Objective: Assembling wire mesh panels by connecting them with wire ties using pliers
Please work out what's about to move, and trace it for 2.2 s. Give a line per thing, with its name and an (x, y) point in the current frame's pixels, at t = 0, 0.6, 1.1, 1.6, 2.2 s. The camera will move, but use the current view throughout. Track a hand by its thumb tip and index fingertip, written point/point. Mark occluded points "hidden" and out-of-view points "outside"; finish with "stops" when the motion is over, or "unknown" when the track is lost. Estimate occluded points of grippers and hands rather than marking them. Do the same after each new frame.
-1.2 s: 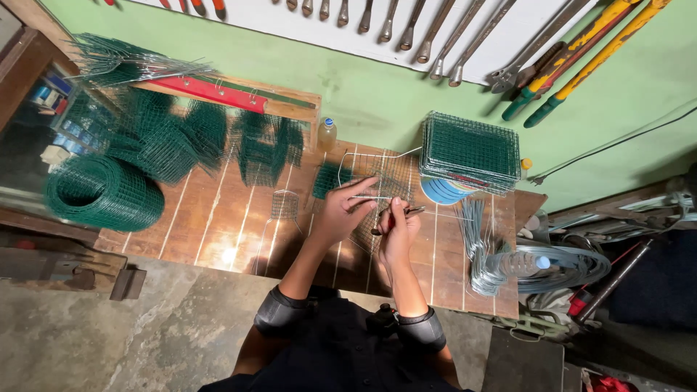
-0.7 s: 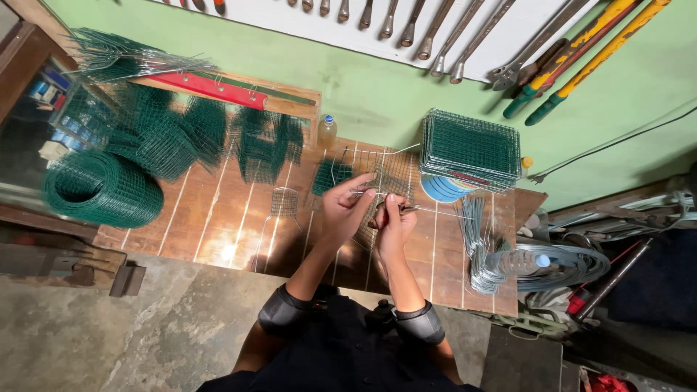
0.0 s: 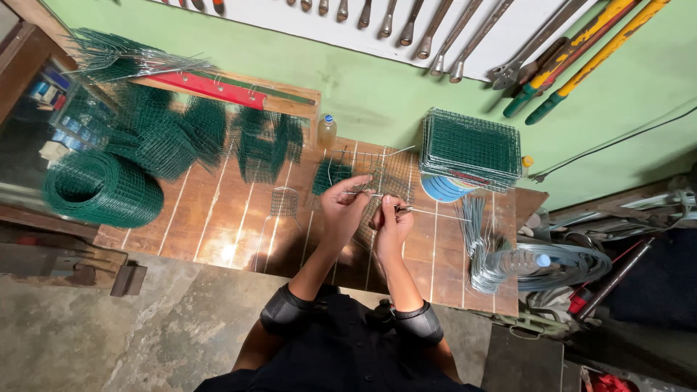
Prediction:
left hand: (365, 192)/(367, 177) (370, 194)/(371, 179) (376, 203)/(376, 176) (370, 198)/(369, 179) (369, 196)/(369, 181)

